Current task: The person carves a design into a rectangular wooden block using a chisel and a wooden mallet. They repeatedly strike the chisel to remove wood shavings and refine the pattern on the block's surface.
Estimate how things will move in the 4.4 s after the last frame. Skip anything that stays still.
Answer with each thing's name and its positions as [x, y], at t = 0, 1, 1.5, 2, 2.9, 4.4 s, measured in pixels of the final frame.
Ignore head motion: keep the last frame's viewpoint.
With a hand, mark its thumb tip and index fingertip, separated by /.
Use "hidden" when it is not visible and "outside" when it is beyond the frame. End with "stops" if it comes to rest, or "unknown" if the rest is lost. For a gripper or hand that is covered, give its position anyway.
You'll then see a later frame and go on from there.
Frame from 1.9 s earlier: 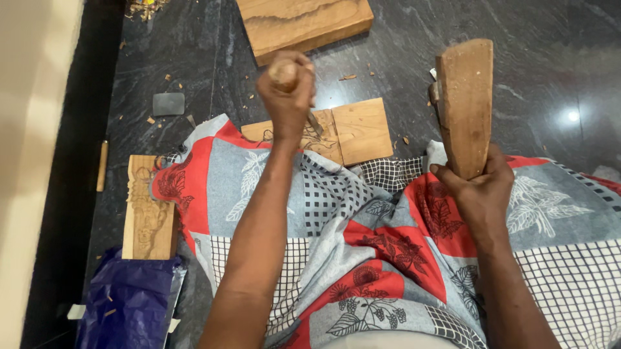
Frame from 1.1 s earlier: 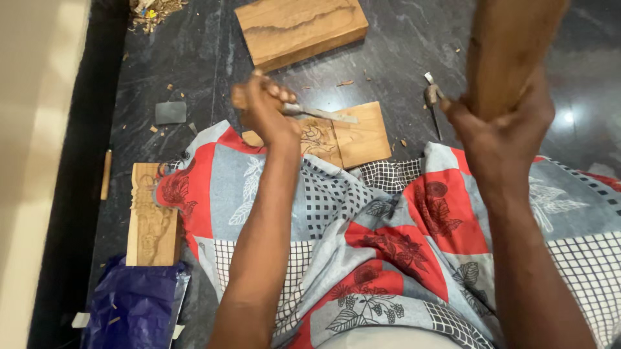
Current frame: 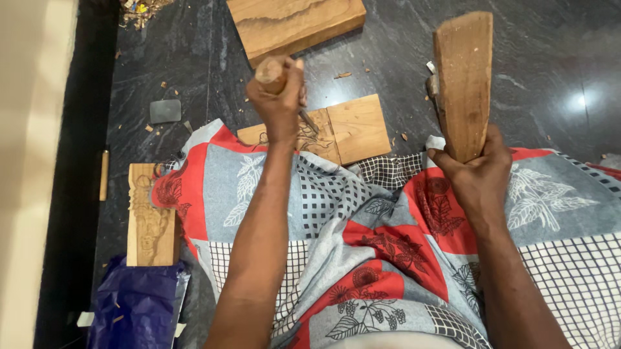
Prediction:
wooden-handled chisel: [289, 98] [274, 90] [285, 91] [289, 89] [299, 90] [306, 80]
wooden mallet: [465, 92] [445, 83] [453, 82] [454, 82] hidden [328, 46]
left hand: [298, 64]/[297, 65] [277, 58]/[272, 56] [289, 62]/[287, 58] [298, 63]/[295, 60] [313, 69]/[312, 66] [324, 66]/[320, 61]
right hand: [432, 148]/[462, 127] [422, 140]/[452, 121] [428, 136]/[460, 121] [426, 137]/[460, 118] [451, 121]/[471, 112] [400, 57]/[407, 38]

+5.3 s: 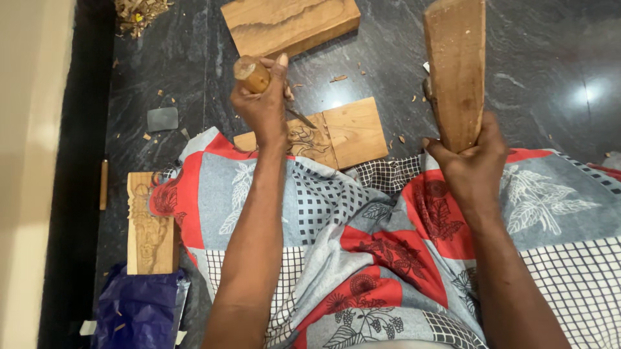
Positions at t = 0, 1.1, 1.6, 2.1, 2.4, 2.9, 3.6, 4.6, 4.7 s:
wooden-handled chisel: [275, 94] [300, 82] [260, 85] [247, 81] [278, 88] [255, 86] [247, 115] [261, 123] [261, 123]
wooden mallet: [458, 80] hidden [415, 74] [406, 150] stops
left hand: [282, 59]/[275, 66] [317, 54]/[307, 58] [267, 48]/[256, 50] [249, 42]/[244, 49] [280, 42]/[275, 50] [250, 40]/[246, 43] [256, 102]/[228, 85] [280, 113]/[264, 102] [280, 113]/[264, 102]
right hand: [426, 139]/[458, 114] [440, 41]/[485, 4] [405, 137]/[432, 110] [394, 182]/[405, 181] stops

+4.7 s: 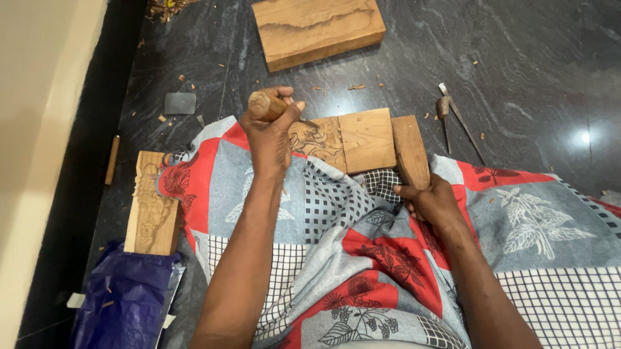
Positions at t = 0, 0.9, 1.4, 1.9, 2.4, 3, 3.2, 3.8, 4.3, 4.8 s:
wooden-handled chisel: [281, 112] [285, 112] [287, 112] [295, 111] [298, 113] [279, 98] [292, 103] [300, 103] [289, 96] [273, 75]
wooden mallet: [411, 159] [333, 119] [452, 119] [454, 116] [448, 65] [443, 78] [453, 87] [462, 81] [412, 76] [421, 150]
left hand: [301, 105]/[288, 93] [326, 123]/[316, 117] [306, 107]/[295, 93] [311, 111]/[310, 94] [317, 116]/[318, 104] [290, 103]/[279, 76] [307, 110]/[305, 82] [316, 112]/[322, 87] [308, 91]/[297, 72] [275, 39]/[268, 38]
right hand: [396, 188]/[406, 190] [396, 131]/[402, 109] [436, 170]/[466, 161] [435, 168]/[466, 158] [426, 128]/[469, 112] [438, 136]/[470, 130] [442, 147]/[475, 133] [440, 142]/[482, 132] [417, 142]/[441, 108] [403, 175]/[407, 174]

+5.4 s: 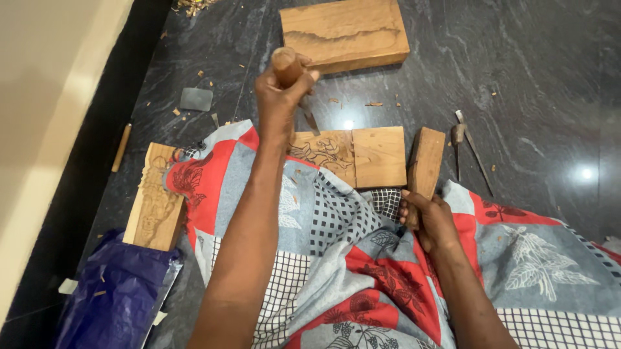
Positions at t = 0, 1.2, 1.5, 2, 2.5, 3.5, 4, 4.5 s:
wooden-handled chisel: [298, 90] [274, 98] [271, 99] [280, 99] [293, 102] [271, 100] [270, 99] [278, 85]
left hand: [314, 76]/[306, 65] [267, 58]/[270, 59] [260, 56]/[269, 62] [272, 58]/[284, 63] [310, 65]/[314, 75] [260, 53]/[269, 59] [252, 52]/[263, 59] [255, 44]/[264, 52]

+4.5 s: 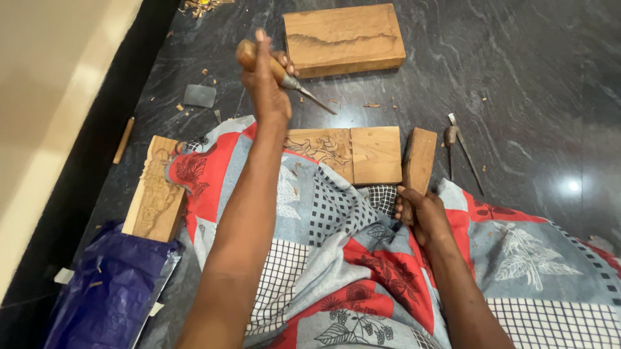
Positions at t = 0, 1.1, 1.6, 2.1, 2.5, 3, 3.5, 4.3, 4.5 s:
wooden-handled chisel: [282, 78] [276, 92] [282, 82] [298, 85] [298, 77] [316, 84] [320, 83] [352, 98] [341, 87]
left hand: [263, 36]/[270, 46] [266, 48]/[264, 57] [274, 35]/[279, 50] [294, 39]/[303, 45] [307, 55]/[293, 44] [337, 52]/[329, 47] [343, 51]/[335, 48] [378, 87]/[374, 76] [368, 69]/[363, 59]

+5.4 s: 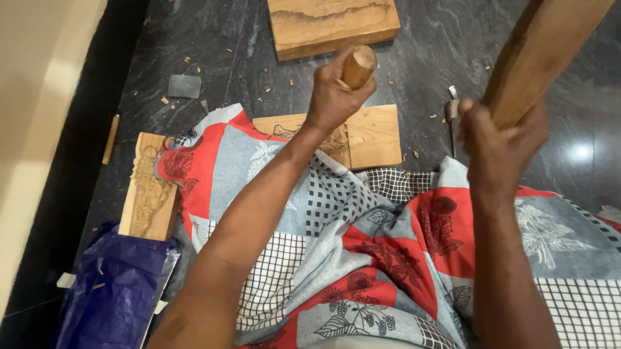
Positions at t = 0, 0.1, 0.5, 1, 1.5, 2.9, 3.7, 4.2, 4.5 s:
wooden-handled chisel: [348, 87] [351, 89] [354, 89] [277, 47] [294, 60] [319, 58] [328, 62] stops
wooden mallet: [539, 58] [523, 47] [395, 53] [460, 129] [432, 149] [510, 10] hidden hidden hidden
left hand: [373, 77]/[367, 56] [375, 80]/[369, 59] [373, 82]/[368, 58] [298, 32]/[286, 20] [308, 11]/[304, 17] [337, 26]/[330, 20] [347, 32]/[341, 27] [350, 27]/[342, 24] [348, 32]/[343, 32]
right hand: [462, 103]/[484, 98] [452, 88]/[482, 70] [431, 103]/[454, 75] [435, 176]/[448, 162] [411, 181]/[419, 178] [455, 65]/[473, 51] outside unknown

